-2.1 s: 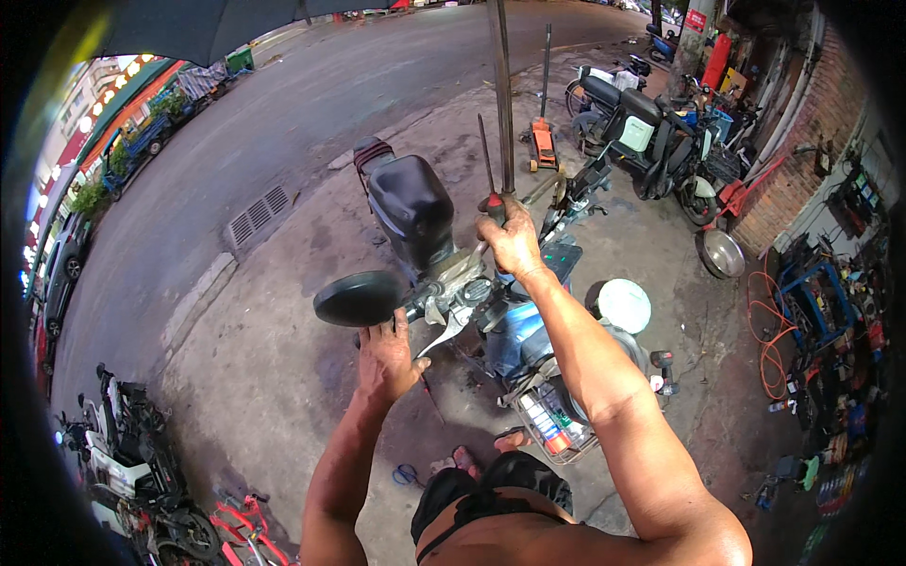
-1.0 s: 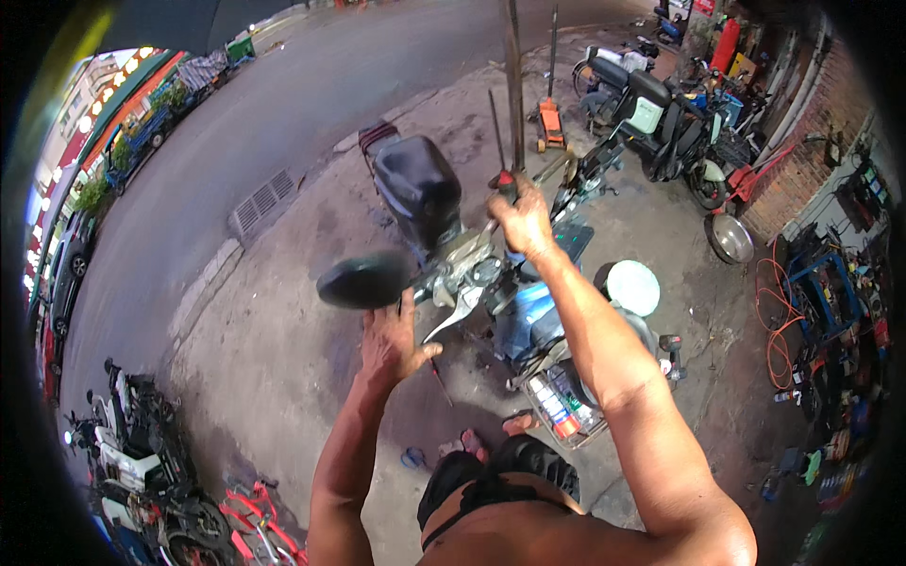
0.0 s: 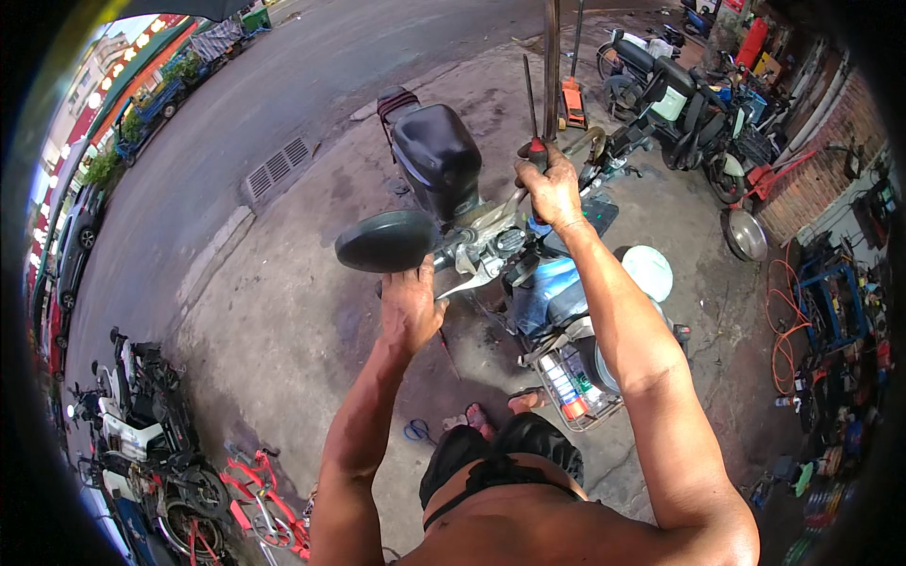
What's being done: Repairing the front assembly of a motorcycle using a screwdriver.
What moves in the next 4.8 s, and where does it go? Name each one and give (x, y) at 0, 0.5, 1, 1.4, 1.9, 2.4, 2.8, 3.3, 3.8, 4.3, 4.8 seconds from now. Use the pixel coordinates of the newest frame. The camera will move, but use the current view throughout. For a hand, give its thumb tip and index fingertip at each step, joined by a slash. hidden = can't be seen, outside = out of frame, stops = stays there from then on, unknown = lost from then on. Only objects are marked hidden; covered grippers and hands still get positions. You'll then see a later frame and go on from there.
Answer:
red and black handled screwdriver: (535, 141) (536, 142) (534, 142) (546, 152) (542, 144) (545, 145) (546, 144) (539, 81) (552, 89) (494, 105) (492, 97)
right hand: (520, 165)/(527, 157) (522, 163)/(528, 152) (522, 162)/(528, 152) (533, 167)/(538, 155) (528, 166)/(531, 157) (528, 165)/(531, 157) (523, 165)/(531, 154) (514, 106)/(536, 94) (529, 106)/(529, 106) (487, 135)/(496, 113) (481, 131)/(494, 133)

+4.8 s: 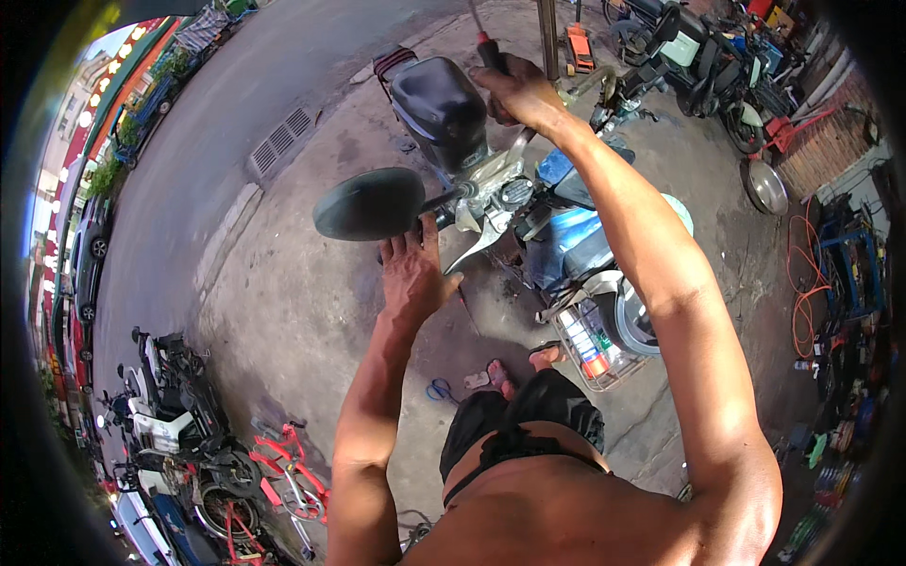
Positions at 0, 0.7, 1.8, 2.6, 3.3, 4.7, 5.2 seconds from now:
red and black handled screwdriver: (483, 40) (488, 40) (485, 45) (490, 46) (488, 45) (484, 51) (470, 54)
left hand: (453, 275)/(425, 211) (432, 271)/(409, 220) (442, 295)/(417, 224) (433, 276)/(416, 224) (443, 278)/(418, 222) (441, 275)/(414, 221) (433, 277)/(407, 223)
right hand: (474, 76)/(489, 77) (477, 74)/(498, 65) (481, 77)/(506, 66) (481, 78)/(505, 65) (480, 78)/(506, 61) (478, 85)/(506, 71) (470, 88)/(498, 70)

